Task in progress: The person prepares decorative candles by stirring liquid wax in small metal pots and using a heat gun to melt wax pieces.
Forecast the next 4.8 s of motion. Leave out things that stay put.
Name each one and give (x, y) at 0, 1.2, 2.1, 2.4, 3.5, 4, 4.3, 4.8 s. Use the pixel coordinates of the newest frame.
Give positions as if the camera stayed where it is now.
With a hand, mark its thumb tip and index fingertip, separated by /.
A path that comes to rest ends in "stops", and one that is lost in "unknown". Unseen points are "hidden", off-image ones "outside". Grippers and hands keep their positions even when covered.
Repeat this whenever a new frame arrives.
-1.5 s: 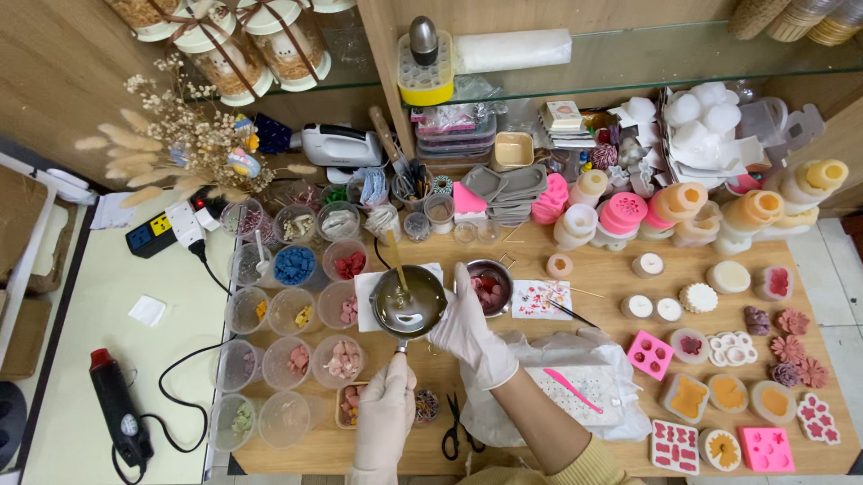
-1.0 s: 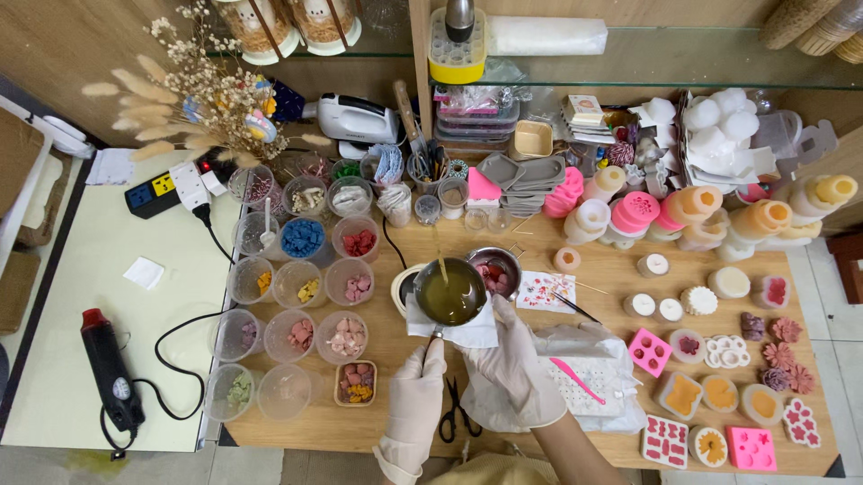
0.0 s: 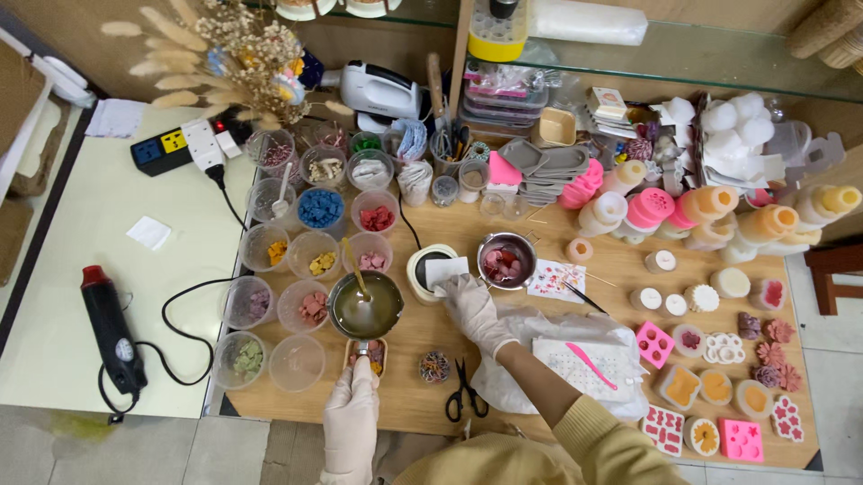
small saucepan of yellow wax: (365, 304) (366, 314) (411, 300) (401, 311) (379, 294) (369, 291) (360, 293) (339, 296)
gold stirring spoon: (355, 269) (360, 286) (407, 262) (397, 274) (373, 255) (366, 252) (360, 255) (338, 256)
white paper tissue: (446, 272) (450, 257) (632, 265) (628, 267) (610, 265) stops
steel melting pot of pink wax: (506, 261) (506, 261) (506, 261) (506, 261) (506, 261) (509, 265) (509, 255) (432, 270)
left hand: (362, 363)/(376, 378) (365, 374)/(378, 386) (401, 361)/(410, 366) (393, 375)/(403, 383) (373, 355)/(383, 374) (360, 352)/(370, 368) (349, 355)/(360, 370) (330, 360)/(340, 372)
right hand: (444, 295)/(438, 280) (439, 268)/(440, 265) (629, 269)/(629, 267) (628, 259)/(626, 263) (481, 306)/(499, 306) (476, 305)/(480, 292) (482, 308)/(489, 289) (423, 337)/(424, 313)

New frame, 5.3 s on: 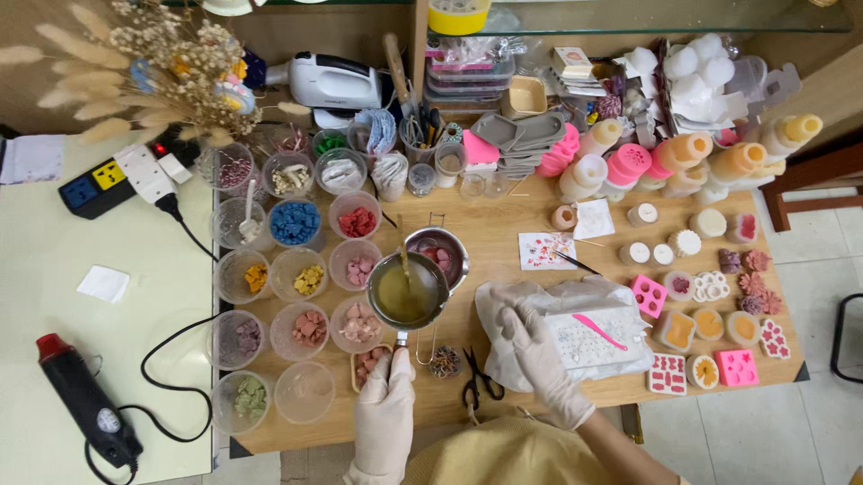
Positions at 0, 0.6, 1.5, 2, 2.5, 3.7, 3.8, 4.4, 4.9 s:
small saucepan of yellow wax: (407, 291) (501, 283) (466, 260) (461, 262) (460, 261) (483, 270) (483, 269) (497, 271) (507, 277)
gold stirring spoon: (403, 256) (510, 268) (504, 265) (499, 260) (493, 281) (512, 255) (511, 239) (531, 258) (548, 264)
left hand: (403, 359)/(414, 371) (490, 342)/(496, 349) (479, 318)/(478, 318) (477, 318)/(483, 317) (478, 322)/(480, 314) (487, 331)/(491, 331) (488, 329)/(493, 333) (492, 331)/(501, 340) (498, 334)/(506, 350)
right hand: (503, 315)/(499, 292) (518, 252)/(509, 251) (534, 253)/(530, 247) (531, 249)/(526, 244) (522, 268)/(517, 263) (535, 231)/(524, 235) (536, 237)/(524, 239) (553, 255)/(544, 251) (570, 261)/(571, 259)

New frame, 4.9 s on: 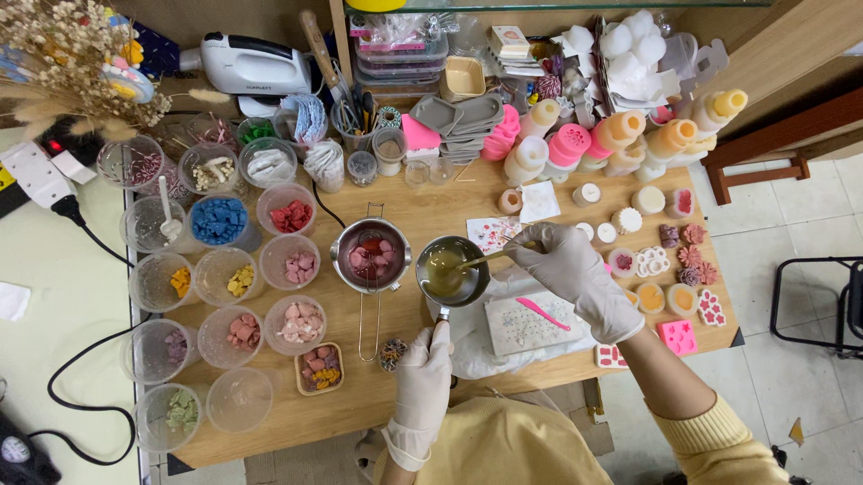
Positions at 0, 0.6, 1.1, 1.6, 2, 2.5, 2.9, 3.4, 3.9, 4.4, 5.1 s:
small saucepan of yellow wax: (452, 271) (459, 275) (454, 281) (452, 279) (453, 279) (455, 282) (455, 286) stops
gold stirring spoon: (491, 256) (493, 263) (494, 268) (509, 250) (482, 269) (472, 266) (483, 269) (485, 269) (473, 269) (480, 267) (471, 271)
left hand: (444, 330)/(453, 346) (446, 331)/(456, 351) (442, 337)/(450, 359) (439, 335)/(447, 358) (441, 334)/(447, 359) (442, 340)/(449, 360) (439, 342)/(445, 366) (436, 343)/(444, 369) stops
right hand: (511, 252)/(514, 250) (527, 255)/(528, 253) (537, 257)/(537, 255) (559, 248)/(555, 245) (521, 262)/(514, 256) (504, 257)/(505, 251) (513, 261)/(514, 256) (527, 257)/(529, 254) (512, 255)/(511, 259) (521, 253)/(520, 254) (517, 270)/(509, 258)

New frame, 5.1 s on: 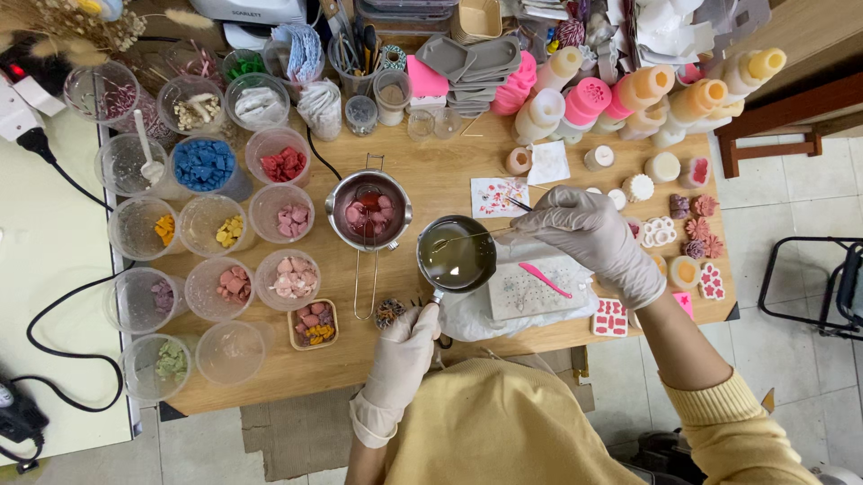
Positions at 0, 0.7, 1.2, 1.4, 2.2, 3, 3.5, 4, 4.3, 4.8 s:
small saucepan of yellow wax: (456, 253) (453, 256) (451, 259) (459, 259) (457, 264) (462, 266) (474, 267) stops
gold stirring spoon: (480, 234) (476, 241) (494, 234) (479, 239) (483, 240) (491, 242) (489, 249) (493, 250) (510, 234) (511, 242)
left hand: (433, 312)/(438, 335) (430, 312)/(431, 337) (427, 315)/(430, 339) (433, 315)/(435, 339) (429, 317)/(431, 340) (434, 319)/(434, 344) (443, 323)/(442, 346) (448, 326)/(451, 338) (444, 327)/(446, 338) (441, 319)/(442, 337)
right hand: (531, 236)/(523, 224) (517, 247)/(508, 233) (541, 237)/(533, 221) (521, 239)/(513, 228) (536, 235)/(531, 225) (547, 242)/(540, 230) (512, 233)/(501, 227) (516, 233)/(507, 220) (547, 218)/(539, 206) (560, 230)/(553, 216)

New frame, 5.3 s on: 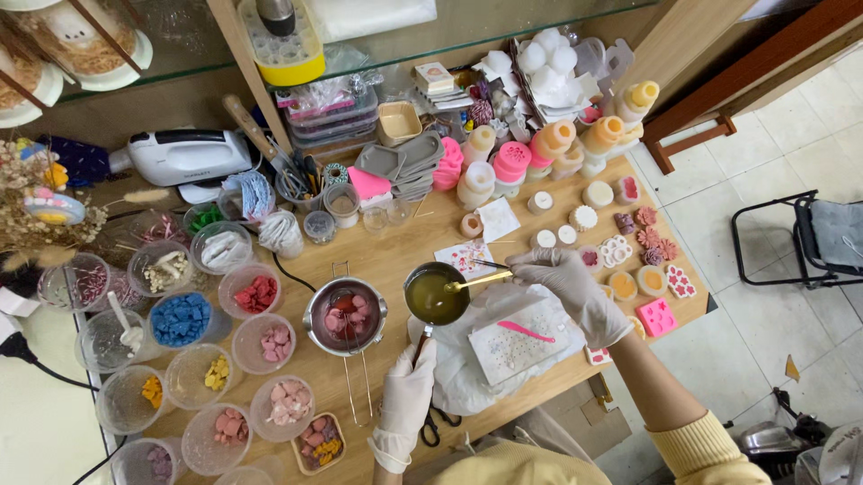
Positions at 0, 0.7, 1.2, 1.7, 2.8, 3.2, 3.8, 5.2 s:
small saucepan of yellow wax: (437, 294) (412, 250) (402, 253) (406, 235) stops
gold stirring spoon: (483, 280) (441, 240) (441, 230) hidden (450, 228) (436, 230) stops
steel melting pot of pink wax: (345, 317) (345, 317) (345, 317) (345, 317) (345, 317) (345, 317) (345, 317) (351, 294)
small round peach silicone mold: (471, 225) (471, 225) (471, 215) (471, 213) (448, 228) stops
left hand: (431, 350)/(437, 355) (421, 280)/(421, 283) (427, 278)/(415, 287) (454, 200)/(449, 203) (440, 181)/(433, 178) (443, 250)/(436, 229) (468, 344)/(450, 353) (364, 370)/(350, 368)
right hand: (519, 271)/(513, 263) (467, 240)/(465, 241) (464, 234)/(463, 226) (464, 234)/(466, 226) (466, 232)/(464, 220) (466, 231)/(462, 215) (489, 233)/(488, 211) (341, 356)/(339, 329)

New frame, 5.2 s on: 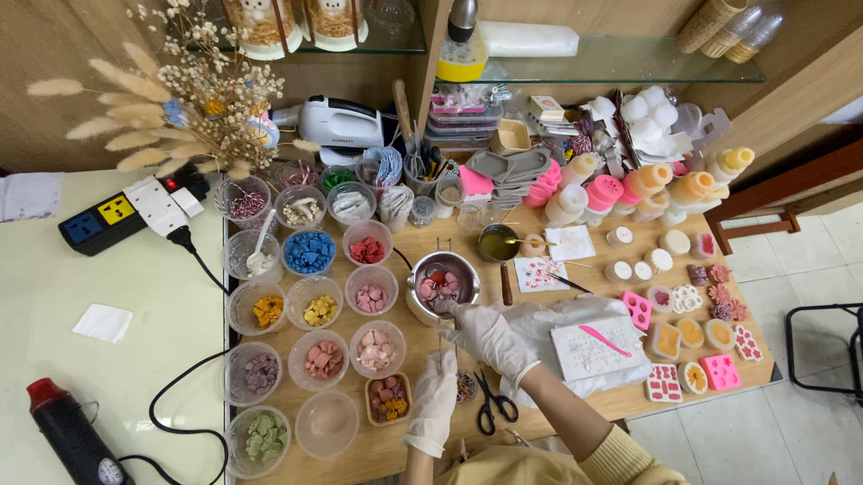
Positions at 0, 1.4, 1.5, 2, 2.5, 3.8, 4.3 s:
left hand: (447, 354)/(428, 352) (432, 328)/(449, 347) stops
right hand: (443, 330)/(443, 306) (456, 272)/(453, 275) (453, 272)/(452, 269) (464, 303)/(446, 298) (458, 280)/(457, 285) (463, 270)/(458, 268) (459, 293)/(442, 282)

